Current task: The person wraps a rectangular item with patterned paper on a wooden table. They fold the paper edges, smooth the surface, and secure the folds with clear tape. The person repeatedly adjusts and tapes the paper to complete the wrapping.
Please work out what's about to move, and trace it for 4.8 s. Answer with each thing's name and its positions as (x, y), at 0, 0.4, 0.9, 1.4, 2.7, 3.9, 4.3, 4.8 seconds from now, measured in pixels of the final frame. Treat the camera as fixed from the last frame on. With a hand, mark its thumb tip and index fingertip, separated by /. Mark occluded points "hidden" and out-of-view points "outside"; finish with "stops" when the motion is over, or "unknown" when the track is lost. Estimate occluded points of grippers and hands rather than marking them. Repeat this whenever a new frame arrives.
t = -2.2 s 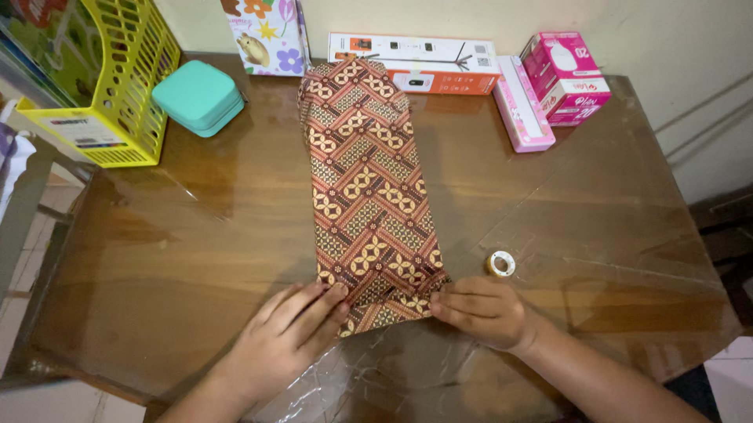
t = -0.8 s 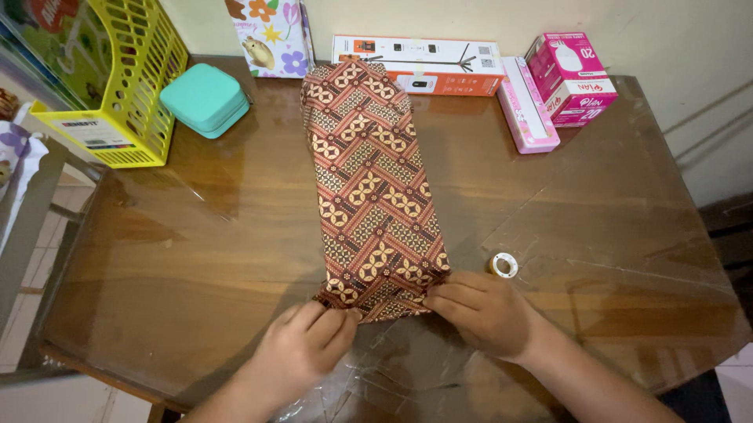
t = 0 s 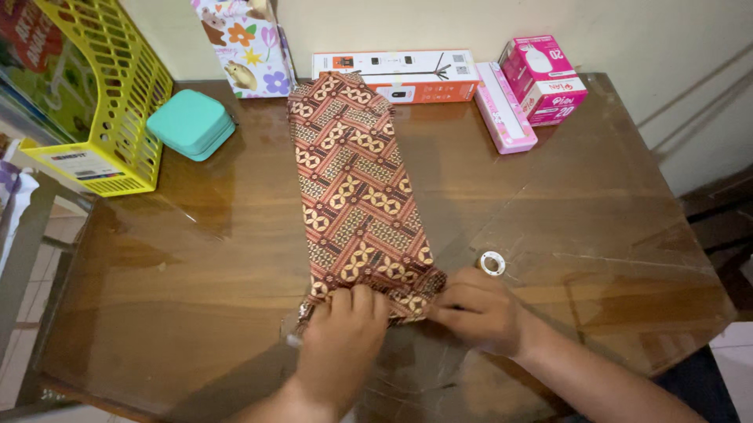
box wrapped in brown batik paper: (360, 197) (370, 194) (382, 190) (356, 218) (391, 214) (392, 220) (387, 219) (392, 222)
left hand: (368, 318)/(365, 311) (408, 321)/(411, 299) (366, 323)/(363, 296) (347, 318)/(356, 293) (378, 330)/(382, 319) (441, 335)/(439, 304) (409, 384)/(417, 357) (411, 383)/(431, 349)
right hand: (440, 321)/(435, 311) (486, 304)/(481, 293) (327, 354)/(300, 342) (410, 345)/(399, 330) (477, 355)/(488, 309) (452, 357)/(464, 317) (437, 356)/(449, 331) (453, 346)/(449, 316)

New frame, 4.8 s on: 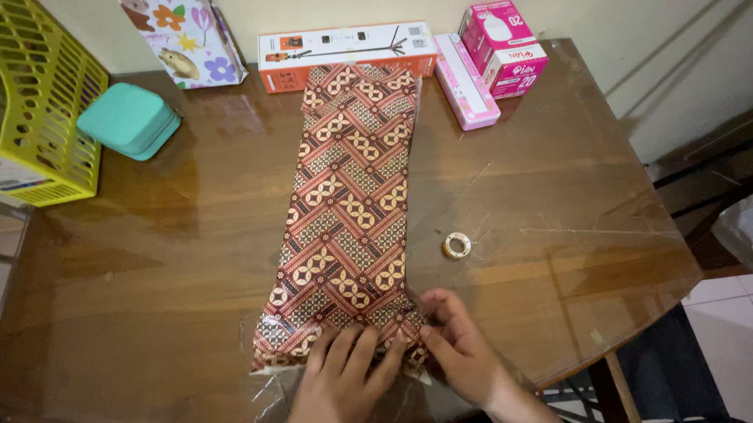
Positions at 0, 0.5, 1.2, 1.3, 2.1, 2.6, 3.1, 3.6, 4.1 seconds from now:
left hand: (378, 374)/(396, 338) (375, 370)/(398, 318) (354, 342)/(361, 296) (354, 339)/(362, 295) (351, 314)/(354, 299) (363, 343)/(356, 330) (351, 347)/(363, 317) (367, 355)/(357, 343) (340, 372)/(317, 332)
right hand: (423, 330)/(417, 300) (408, 365)/(417, 327) (418, 345)/(411, 332) (421, 339)/(413, 330) (468, 301)/(464, 289) (411, 339)/(400, 322) (416, 324)/(446, 289) (425, 341)/(429, 311) (425, 356)/(431, 305)

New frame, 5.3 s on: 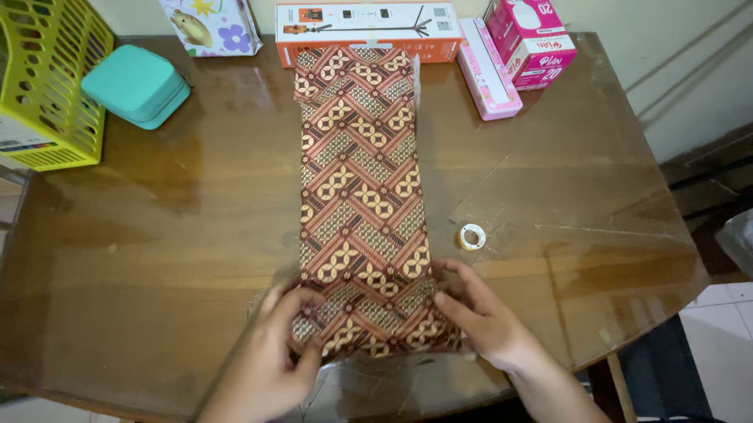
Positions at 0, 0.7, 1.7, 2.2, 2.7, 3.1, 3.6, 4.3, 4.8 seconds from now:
left hand: (314, 344)/(320, 299) (328, 351)/(325, 296) (326, 331)/(321, 312) (325, 329)/(316, 313) (325, 330)/(315, 312) (325, 329)/(316, 313) (329, 333)/(323, 312) (319, 337)/(322, 327) (305, 341)/(318, 333)
right hand: (437, 299)/(427, 270) (449, 311)/(459, 297) (444, 317)/(467, 290) (443, 327)/(446, 304) (443, 328)/(437, 301) (445, 315)/(458, 296) (447, 320)/(435, 304) (462, 330)/(446, 322) (439, 350)/(443, 328)

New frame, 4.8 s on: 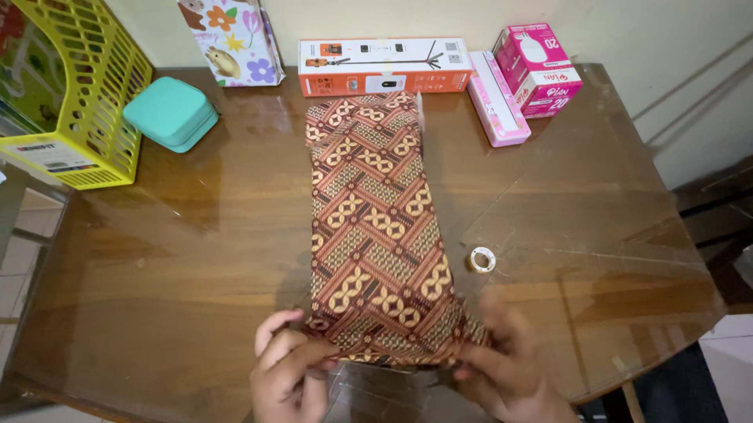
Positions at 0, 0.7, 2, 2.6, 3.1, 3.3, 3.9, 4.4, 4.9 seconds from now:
box wrapped in brown batik paper: (375, 226) (372, 222) (360, 215) (363, 221) (358, 220) (360, 222) (363, 234) stops
left hand: (320, 357)/(332, 349) (328, 357)/(326, 354) (336, 340)/(329, 340) (323, 371)/(329, 351) (381, 384)/(384, 347) (364, 396)/(374, 356) (443, 381)/(444, 341) (447, 386)/(451, 359) (441, 376)/(449, 341)
right hand: (451, 369)/(455, 347) (456, 384)/(447, 359) (445, 347)/(450, 313) (448, 383)/(452, 350) (445, 357)/(432, 340) (461, 369)/(456, 337) (472, 386)/(467, 317) (463, 380)/(469, 344) (465, 378)/(462, 349)

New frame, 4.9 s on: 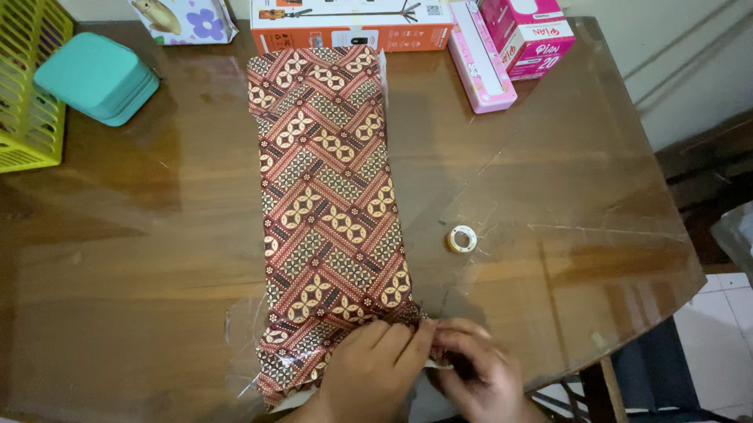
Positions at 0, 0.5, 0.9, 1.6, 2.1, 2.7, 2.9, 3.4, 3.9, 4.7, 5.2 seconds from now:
box wrapped in brown batik paper: (331, 211) (331, 210) (330, 213) (323, 217) (335, 205) (334, 201) (335, 197) (343, 203) (356, 193) (353, 196) (359, 194)
left hand: (414, 364)/(423, 327) (407, 364)/(419, 329) (405, 363)/(417, 331) (323, 396)/(323, 371) (300, 367)/(300, 361) (301, 358)/(272, 355) (303, 364)/(274, 352) (303, 354)/(288, 339) (306, 327)/(300, 308) (302, 331)/(318, 331) (298, 317)/(314, 323)
right hand: (439, 362)/(436, 333) (443, 364)/(436, 334) (437, 388)/(428, 344) (459, 344)/(440, 330) (441, 348)/(438, 341) (422, 330)/(445, 302) (423, 329)/(433, 302) (423, 317)/(433, 287) (423, 313)/(434, 272) (426, 314)/(427, 279) (436, 322)/(435, 351)

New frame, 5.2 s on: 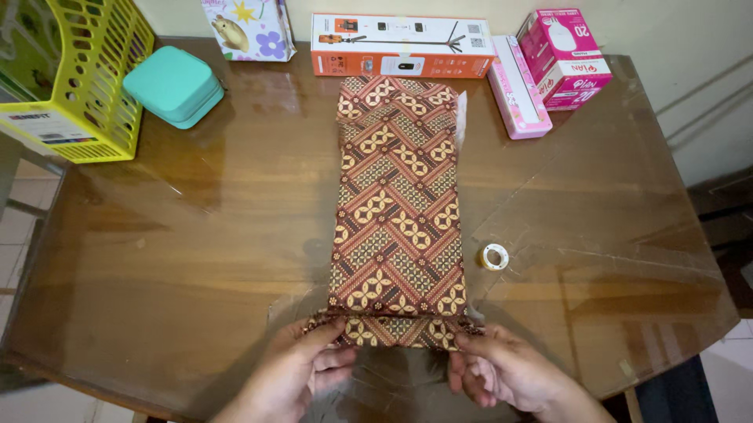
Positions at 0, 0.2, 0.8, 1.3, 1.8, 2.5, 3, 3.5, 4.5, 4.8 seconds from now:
box wrapped in brown batik paper: (398, 209) (398, 208) (397, 213) (409, 214) (417, 198) (419, 196) (434, 192) (442, 191) (422, 200) (418, 216)
left hand: (338, 318)/(349, 326) (354, 323)/(364, 330) (343, 320)/(379, 337) (358, 310)/(387, 301) (358, 263)/(377, 261) (403, 354)/(369, 305) (391, 265)/(406, 250) (419, 212)/(391, 215) (355, 252)/(307, 211) (406, 309)/(374, 250)
right hand: (465, 335)/(462, 363) (459, 334)/(456, 360) (469, 328)/(472, 354) (494, 333)/(533, 267) (511, 284)/(548, 241) (499, 279)/(494, 264) (519, 264)/(528, 228) (527, 204)/(545, 215) (531, 208)/(539, 233) (531, 229)/(539, 245)

